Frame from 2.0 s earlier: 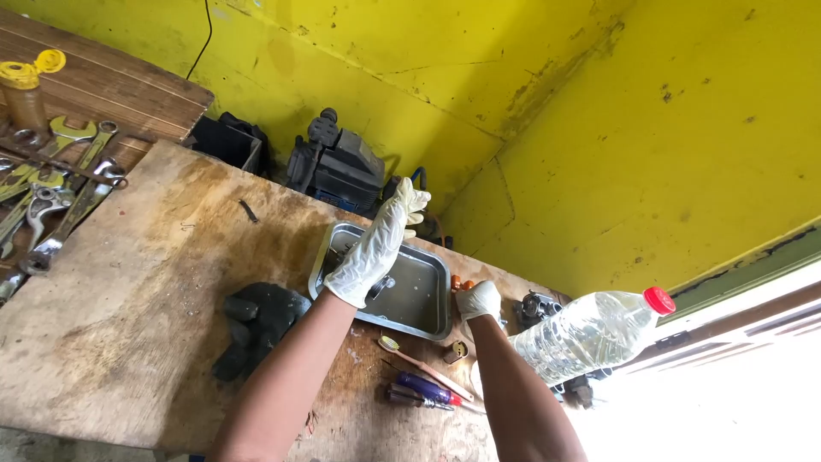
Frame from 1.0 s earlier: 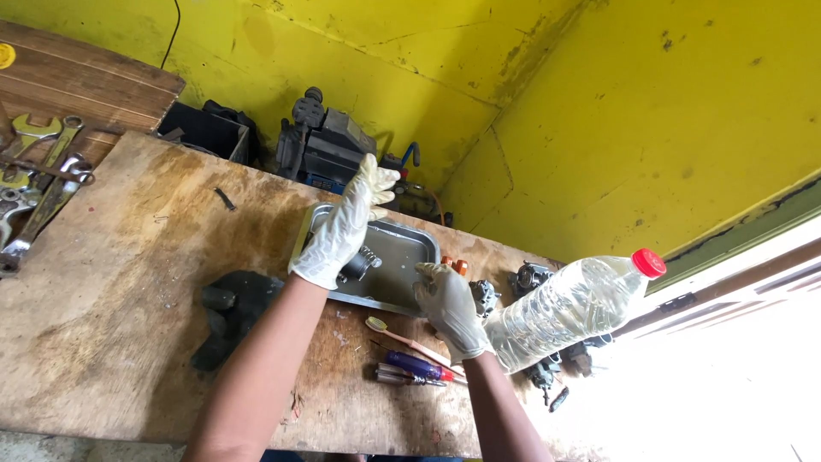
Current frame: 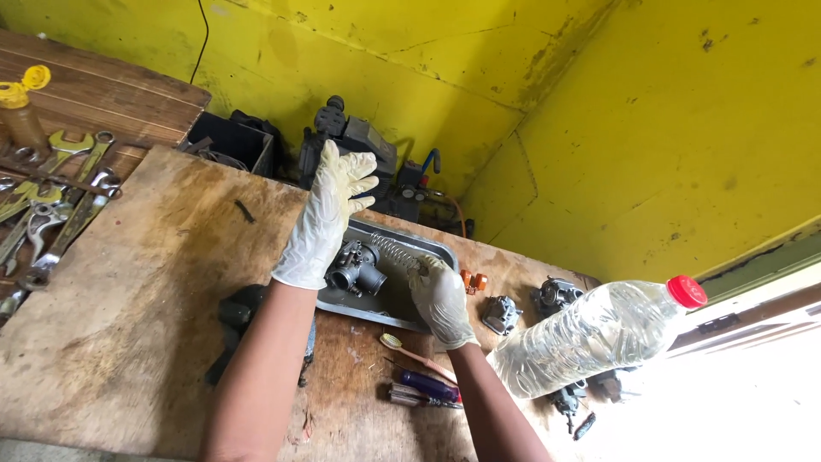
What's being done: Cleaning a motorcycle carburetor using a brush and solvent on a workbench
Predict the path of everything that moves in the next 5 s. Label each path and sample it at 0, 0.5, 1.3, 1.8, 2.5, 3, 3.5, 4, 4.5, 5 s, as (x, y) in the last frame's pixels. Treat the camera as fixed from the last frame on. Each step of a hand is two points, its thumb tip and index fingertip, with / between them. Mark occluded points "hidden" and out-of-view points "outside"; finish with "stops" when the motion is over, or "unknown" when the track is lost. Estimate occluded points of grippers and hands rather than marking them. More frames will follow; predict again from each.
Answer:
metal coil spring: (395, 253) (415, 239) (404, 237) (399, 235) (394, 235) (381, 230) (396, 231) (417, 214) (406, 180) (408, 195)
clear plastic bottle with red cap: (593, 336) (593, 336) (593, 336) (593, 336) (593, 336) (593, 336) (589, 339) (540, 307) (500, 299) (478, 295)
left hand: (324, 143)/(370, 152) (416, 193)/(400, 175) (400, 196)/(430, 219) (394, 195)/(411, 216) (390, 195)/(397, 220) (374, 189)/(382, 218) (391, 187)/(398, 215) (401, 175)/(425, 195) (370, 145)/(412, 163) (375, 159)/(417, 187)
right hand: (413, 273)/(419, 264) (418, 253)/(428, 246) (407, 253)/(422, 238) (422, 263)/(429, 252) (439, 329)/(454, 287) (416, 328)/(448, 276) (549, 357)/(611, 329) (563, 310)/(550, 297) (533, 286)/(506, 287) (490, 341)/(504, 281)

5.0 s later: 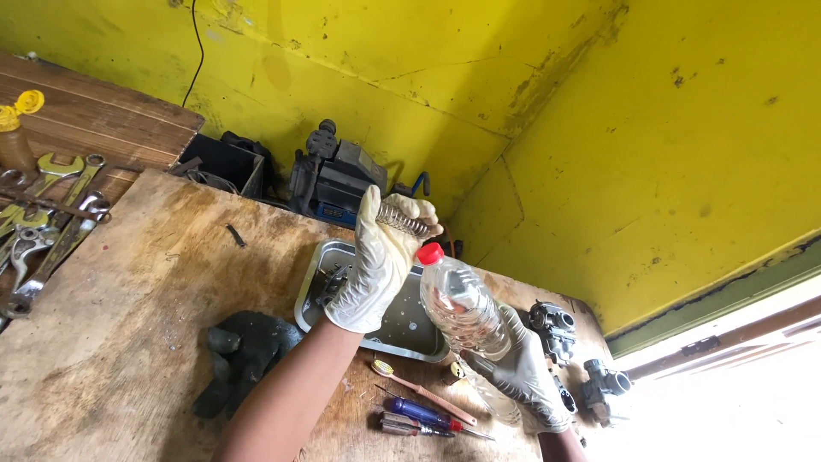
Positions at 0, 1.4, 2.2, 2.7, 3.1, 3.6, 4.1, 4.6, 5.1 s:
metal coil spring: (403, 222) (403, 228) (395, 235) (391, 239) (385, 233) (383, 231) (381, 233) stops
clear plastic bottle with red cap: (468, 318) (461, 317) (459, 319) (456, 318) (454, 319) stops
left hand: (370, 186)/(411, 214) (395, 206)/(412, 230) (396, 202)/(409, 231) (388, 203)/(397, 221) (386, 203)/(396, 194) (386, 208)/(392, 189) (388, 205)/(393, 190) (390, 211)/(394, 192) (387, 213)/(390, 196)
right hand: (480, 364)/(494, 303) (467, 354)/(484, 305) (465, 354)/(479, 308) (464, 352)/(481, 307) (462, 351)/(478, 307) (461, 353)/(478, 306) (462, 353)/(477, 306) (460, 351)/(473, 304) (455, 349)/(473, 306)

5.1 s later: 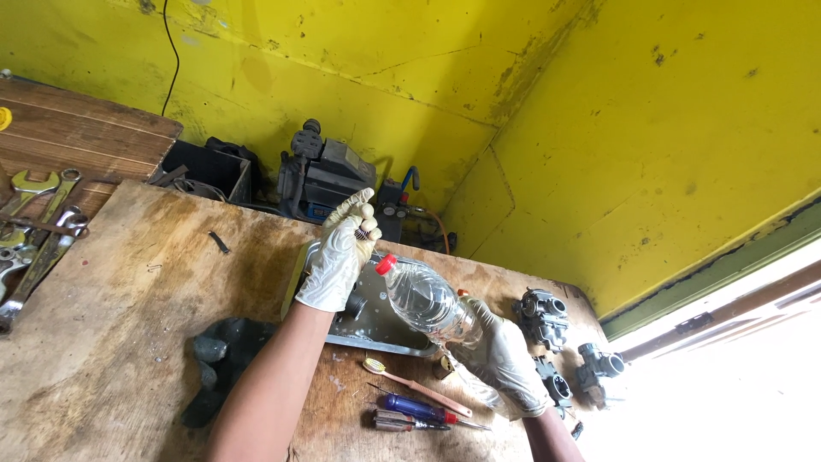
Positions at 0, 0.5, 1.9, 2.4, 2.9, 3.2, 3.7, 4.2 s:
metal coil spring: (362, 234) (362, 234) (355, 235) (360, 236) (365, 236) (369, 240) stops
left hand: (369, 210)/(371, 193) (369, 208)/(372, 193) (345, 196)/(360, 206) (354, 201)/(359, 208) (362, 203)/(374, 199) (367, 208)/(381, 205) (375, 212)/(389, 211) (374, 211)/(388, 210)

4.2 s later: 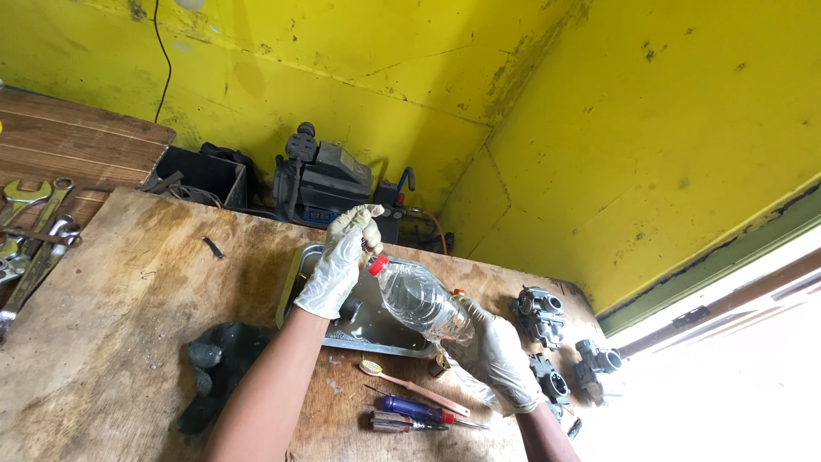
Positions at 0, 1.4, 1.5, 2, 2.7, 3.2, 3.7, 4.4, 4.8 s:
left hand: (367, 212)/(382, 212) (371, 218)/(383, 220) (371, 217)/(385, 223) (362, 207)/(368, 232) (367, 211)/(376, 233) (371, 214)/(379, 236) stops

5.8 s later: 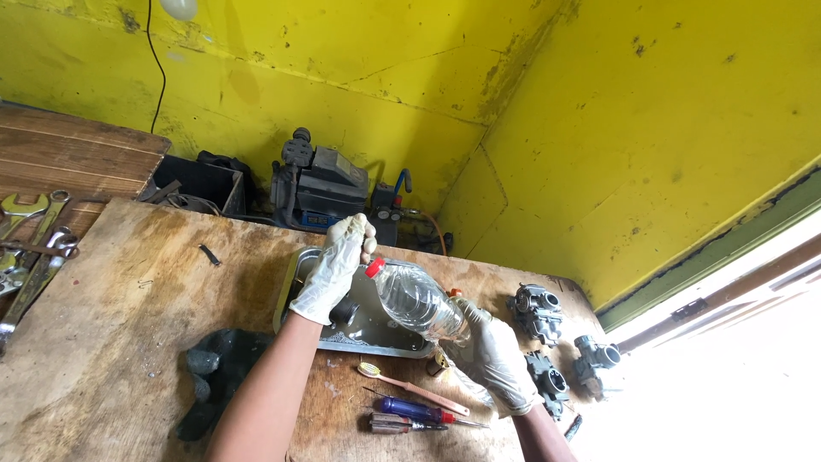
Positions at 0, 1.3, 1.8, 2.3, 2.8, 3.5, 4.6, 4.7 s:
metal coil spring: hidden (355, 240) (363, 241) (361, 238) (365, 239) (364, 242) (421, 268) (427, 265)
clear plastic bottle with red cap: (428, 309) (425, 317) (463, 311) (535, 321) (548, 330) (545, 335) (554, 336) (554, 336)
left hand: (363, 215)/(372, 234) (352, 206)/(358, 219) (358, 209)/(359, 219) (340, 203)/(367, 217) (333, 204)/(368, 217) (337, 202)/(362, 222) (425, 260)/(420, 237) (424, 256)/(425, 240)
right hand: (442, 342)/(454, 295) (441, 347)/(455, 302) (476, 334)/(483, 300) (490, 382)/(527, 336) outside/(557, 443) (544, 361)/(586, 347) (402, 268)/(409, 250) (427, 265)/(436, 249)

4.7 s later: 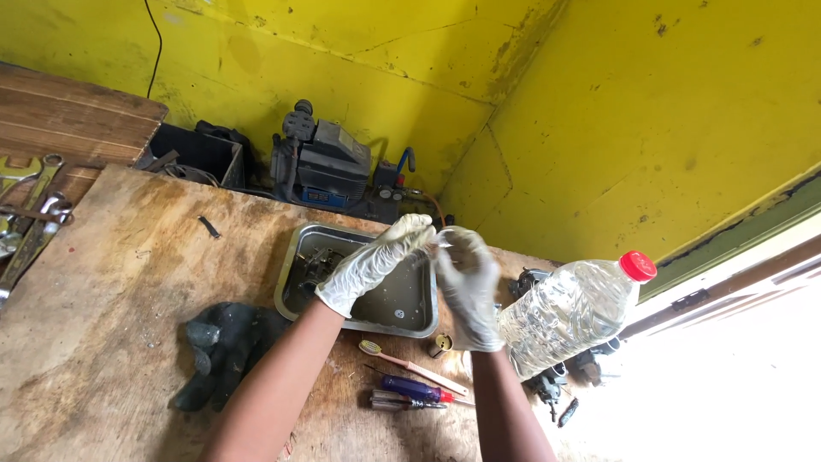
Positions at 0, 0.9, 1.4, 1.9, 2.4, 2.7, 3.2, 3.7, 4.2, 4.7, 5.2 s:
metal coil spring: (434, 246) (443, 290) (449, 314) stops
dark metal carburetor body: (319, 269) (319, 269) (344, 284) (355, 274) (369, 272) (372, 267) (369, 274) (365, 274) (373, 274) (381, 274) hidden
small round metal cap: hidden hidden hidden hidden (322, 305) (322, 305) (322, 305) (322, 305) (322, 305) (336, 289) (351, 272)
left hand: (431, 237)/(432, 221) (384, 187)/(402, 188) (358, 176)/(386, 177) (356, 175)/(384, 176) (353, 174)/(382, 178) (347, 171)/(377, 175) (344, 170)/(374, 174) (345, 174)/(374, 177) (335, 169)/(364, 173) (337, 171)/(365, 175) (341, 174)/(369, 178)
right hand: (434, 246)/(443, 230) (425, 289)/(428, 271) (342, 301)/(352, 280) (363, 278)/(370, 262) (373, 261)/(384, 255) (377, 253)/(388, 250) (393, 272)/(394, 253) (379, 273)/(381, 253) (388, 282)/(387, 271) (325, 303)/(319, 299) (349, 280)/(344, 271)

